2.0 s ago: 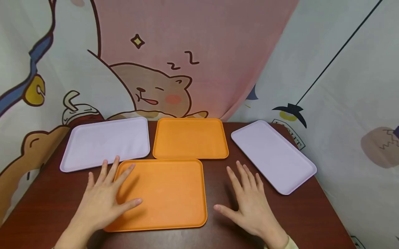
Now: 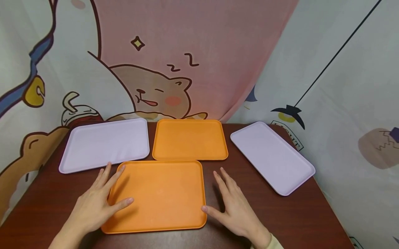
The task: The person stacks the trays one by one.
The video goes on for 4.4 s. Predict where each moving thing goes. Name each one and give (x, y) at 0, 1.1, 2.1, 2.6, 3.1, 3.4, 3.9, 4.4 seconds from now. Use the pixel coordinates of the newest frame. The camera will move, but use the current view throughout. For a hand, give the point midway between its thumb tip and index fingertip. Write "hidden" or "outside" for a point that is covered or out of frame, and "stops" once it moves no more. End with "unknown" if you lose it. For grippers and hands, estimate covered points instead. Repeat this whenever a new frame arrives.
left hand: (132, 183) (129, 179) (122, 175) (113, 173) (109, 175) (109, 177) (116, 185) (115, 190)
right hand: (213, 189) (208, 189) (206, 188) (209, 185) (210, 181) (209, 181) (209, 184) (209, 189)

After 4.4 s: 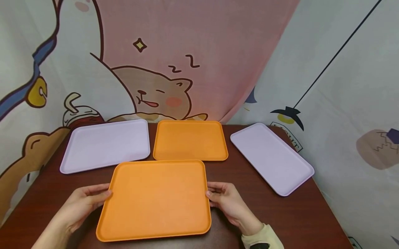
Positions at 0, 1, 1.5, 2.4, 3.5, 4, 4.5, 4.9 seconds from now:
orange plastic tray: (158, 199) (158, 201) (161, 200) (167, 200) (179, 197) (180, 196) (184, 197) (186, 197)
left hand: (116, 190) (116, 191) (117, 190) (119, 187) (132, 184) (134, 182) (137, 183) (141, 183)
right hand: (209, 189) (213, 194) (216, 192) (226, 190) (237, 190) (238, 190) (241, 190) (242, 190)

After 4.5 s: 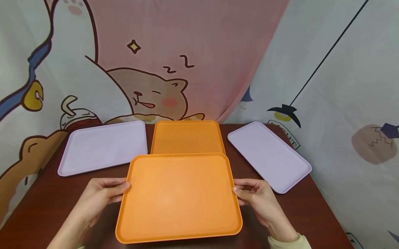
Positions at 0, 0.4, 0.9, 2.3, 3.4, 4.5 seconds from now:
orange plastic tray: (180, 196) (183, 196) (186, 196) stops
left hand: (134, 183) (138, 184) (142, 185) (147, 190) (150, 190) (150, 190)

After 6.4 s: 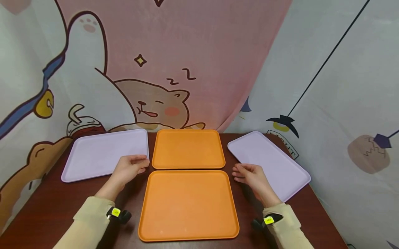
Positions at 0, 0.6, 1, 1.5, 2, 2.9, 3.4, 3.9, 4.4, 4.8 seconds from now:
left hand: (152, 160) (155, 155) (157, 151) (160, 148) (159, 146) (158, 148) (158, 149) (158, 147) (159, 145) (158, 144)
right hand: (241, 166) (238, 159) (236, 156) (231, 152) (228, 150) (227, 152) (226, 152) (228, 151) (230, 149) (230, 149)

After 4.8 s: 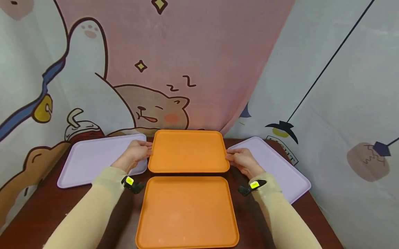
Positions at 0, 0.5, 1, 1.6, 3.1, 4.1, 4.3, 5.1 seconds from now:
orange plastic tray: (189, 151) (190, 151) (191, 153) (191, 157) (192, 171) (190, 179) (190, 181) (190, 188)
left hand: (157, 149) (156, 149) (156, 150) (155, 154) (152, 166) (149, 174) (149, 177) (149, 183)
right hand: (230, 154) (232, 155) (234, 157) (238, 162) (242, 178) (240, 185) (241, 188) (243, 196)

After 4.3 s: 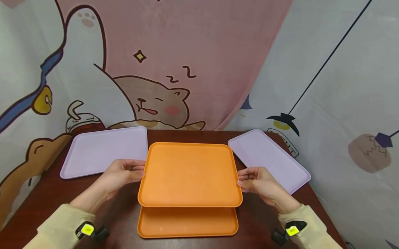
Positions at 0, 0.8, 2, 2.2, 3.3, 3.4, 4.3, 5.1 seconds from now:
orange plastic tray: (190, 173) (191, 180) (191, 192) (190, 194) (189, 198) stops
left hand: (150, 169) (149, 175) (150, 186) (150, 187) (150, 193) unknown
right hand: (241, 180) (242, 188) (241, 197) (241, 197) (238, 201) stops

